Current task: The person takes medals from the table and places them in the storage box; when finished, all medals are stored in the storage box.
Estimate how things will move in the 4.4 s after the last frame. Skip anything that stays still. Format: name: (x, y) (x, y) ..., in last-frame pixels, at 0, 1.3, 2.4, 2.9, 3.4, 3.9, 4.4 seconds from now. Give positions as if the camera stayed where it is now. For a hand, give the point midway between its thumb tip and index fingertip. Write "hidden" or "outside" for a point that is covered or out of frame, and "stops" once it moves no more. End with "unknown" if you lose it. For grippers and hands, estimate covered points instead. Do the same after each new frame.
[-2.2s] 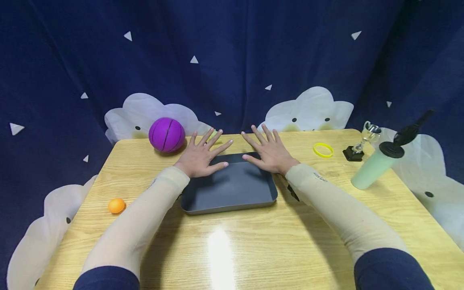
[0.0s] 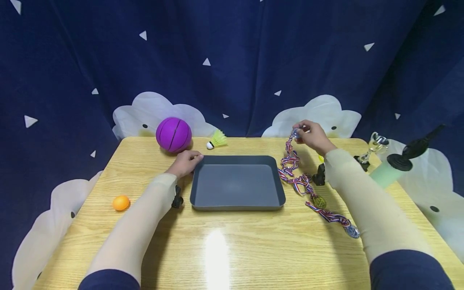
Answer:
silver medal with striped ribbon: (292, 140) (214, 173) stops
silver medal with striped ribbon: (290, 162) (290, 162) (290, 162) (289, 166) (290, 168) (292, 167) (286, 142)
right hand: (296, 129) (214, 167) (279, 151) (289, 169) (292, 170) (297, 166) (283, 139)

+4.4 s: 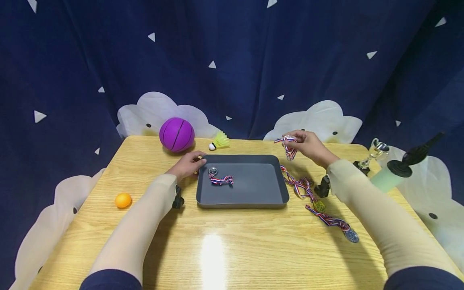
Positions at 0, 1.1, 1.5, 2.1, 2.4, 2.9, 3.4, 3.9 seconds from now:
silver medal with striped ribbon: (289, 145) (225, 173) (226, 172) stops
bronze-gold medal with striped ribbon: (297, 180) (297, 180) (297, 180) (297, 180) (297, 180) (303, 181) (308, 163) (288, 146)
right hand: (285, 142) (230, 169) (234, 170) (275, 152) (309, 169) (312, 180) (318, 153) (291, 133)

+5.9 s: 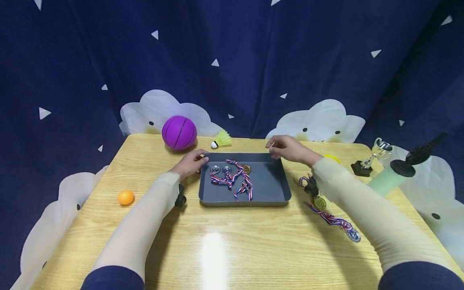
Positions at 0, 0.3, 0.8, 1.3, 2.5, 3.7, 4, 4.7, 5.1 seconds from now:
gold medal with striped ribbon: (315, 196) (315, 196) (315, 196) (318, 192) (264, 177) (259, 177) stops
right hand: (271, 151) (304, 164) (323, 195) (325, 201) (266, 166) (265, 165) (284, 164) (347, 220) (352, 231)

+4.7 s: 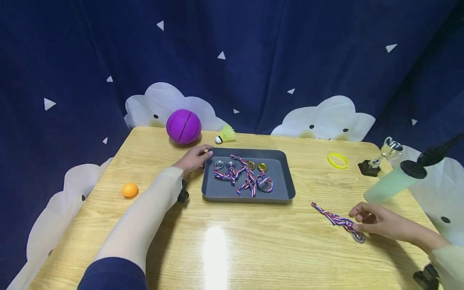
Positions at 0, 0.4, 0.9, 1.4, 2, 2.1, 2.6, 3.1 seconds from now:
silver medal with striped ribbon: (347, 226) (348, 226) (350, 227) (345, 213) (314, 160) (301, 163) (276, 174) (275, 176)
right hand: (353, 220) (357, 232) (360, 233) (360, 207) (320, 149) (306, 150) (276, 165) (276, 166)

